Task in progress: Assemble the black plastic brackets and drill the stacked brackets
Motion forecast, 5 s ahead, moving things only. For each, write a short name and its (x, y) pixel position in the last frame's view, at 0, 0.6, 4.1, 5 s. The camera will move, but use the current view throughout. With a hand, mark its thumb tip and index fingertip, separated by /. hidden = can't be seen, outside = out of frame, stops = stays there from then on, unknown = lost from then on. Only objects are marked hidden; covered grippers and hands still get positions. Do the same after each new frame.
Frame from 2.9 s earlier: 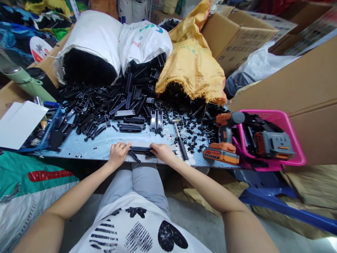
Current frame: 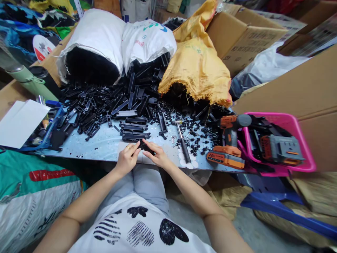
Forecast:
black hinged plastic bracket: (144, 147) (139, 143) (139, 152) (138, 153)
left hand: (140, 150)/(142, 142) (135, 144)/(136, 138) (148, 157)/(149, 151) (147, 156)/(148, 151)

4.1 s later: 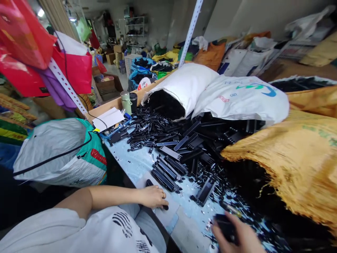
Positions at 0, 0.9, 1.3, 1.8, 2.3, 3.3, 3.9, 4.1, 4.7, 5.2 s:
black hinged plastic bracket: (157, 195) (155, 194) (154, 192) (152, 197) (155, 198) (157, 200) (157, 201) (158, 202) (152, 199) (149, 193)
long black plastic base piece: hidden (187, 207) (170, 221) (171, 226) (172, 227) (176, 229) (176, 229) (176, 229) hidden hidden
left hand: (163, 208)/(167, 203) (162, 207)/(166, 202) (163, 204)/(167, 200) (158, 215)/(164, 202) (162, 219)/(168, 207) (150, 183)/(152, 179) (148, 189)/(152, 188) (149, 190)/(152, 190) (149, 193)/(149, 188) (151, 202)/(150, 201)

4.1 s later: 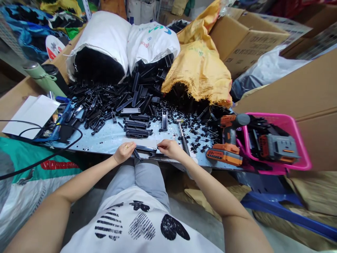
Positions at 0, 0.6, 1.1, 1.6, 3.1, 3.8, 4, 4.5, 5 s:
black hinged plastic bracket: (145, 149) (140, 150) (136, 150) (149, 150) (158, 185) (135, 135) stops
black hinged plastic bracket: hidden hidden hidden hidden hidden hidden (160, 111) (153, 132) (155, 149)
long black plastic base piece: (163, 155) hidden hidden (159, 151) (167, 198) hidden hidden hidden hidden
left hand: (134, 148)/(136, 146) (136, 149)/(134, 147) (141, 155)/(140, 156) (155, 157)/(150, 149) (145, 191)/(157, 177) (145, 143)/(145, 128) (145, 137)/(144, 124) (111, 119)/(107, 118) (129, 139)/(131, 135)
right hand: (160, 148)/(156, 147) (146, 152)/(143, 143) (138, 151)/(133, 144) (153, 157)/(152, 146) (162, 167)/(146, 159) (150, 108)/(155, 105) (157, 112)/(162, 108) (152, 133)/(154, 131) (148, 157)/(147, 151)

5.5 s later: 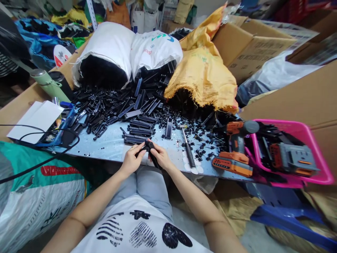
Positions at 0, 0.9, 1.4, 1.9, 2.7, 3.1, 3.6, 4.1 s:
black hinged plastic bracket: (151, 150) (154, 152) (158, 156) (153, 158) (154, 144) (153, 149) (149, 154) (147, 155)
left hand: (144, 151)/(146, 143) (143, 158)/(146, 152) (143, 160)/(149, 159) (146, 162)/(148, 155) (148, 145)/(151, 135) (146, 139)/(148, 133) (143, 150)/(138, 142) (146, 156)/(153, 153)
right hand: (151, 149)/(147, 139) (158, 156)/(156, 149) (160, 156)/(156, 157) (156, 165)/(156, 150) (151, 153)/(155, 137) (156, 144)/(149, 140) (151, 144)/(148, 144) (197, 108)/(204, 107)

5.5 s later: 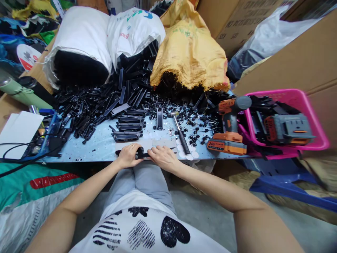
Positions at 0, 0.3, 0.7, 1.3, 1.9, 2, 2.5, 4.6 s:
orange and grey cordless drill: (230, 124) (230, 124) (230, 124) (230, 124) (230, 124) (230, 124) (230, 124) (239, 118)
black hinged plastic bracket: (133, 152) (132, 152) (142, 148) (142, 148) (139, 150) (139, 149) (142, 148) (120, 153)
left hand: (144, 159)/(142, 148) (142, 155)/(141, 146) (153, 122)/(156, 121) (125, 137)/(124, 138) (130, 145)/(128, 146) (131, 146)/(129, 145) (135, 148)/(136, 143) (150, 125)/(142, 115)
right hand: (148, 157)/(151, 153) (147, 153)/(150, 150) (162, 147)/(163, 142) (180, 118)/(183, 116) (167, 126)/(164, 124) (161, 134)/(158, 133) (154, 148)/(152, 148) (207, 110)/(210, 105)

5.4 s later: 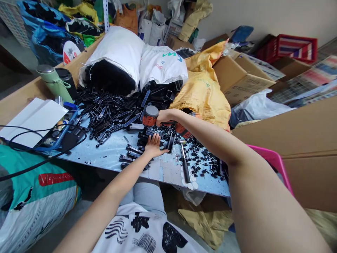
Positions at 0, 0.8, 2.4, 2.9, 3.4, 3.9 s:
orange and grey cordless drill: (167, 121) (166, 139) (188, 132) (192, 132) (188, 141) (183, 150)
left hand: (169, 150)/(160, 136) (161, 170)/(155, 152) (155, 150)/(151, 139) (154, 142)/(154, 134) (153, 144)/(154, 137) (151, 168)/(147, 151)
right hand: (159, 126)/(161, 125) (158, 145)/(159, 143) (172, 135)/(175, 134) (179, 137)/(183, 137) unknown

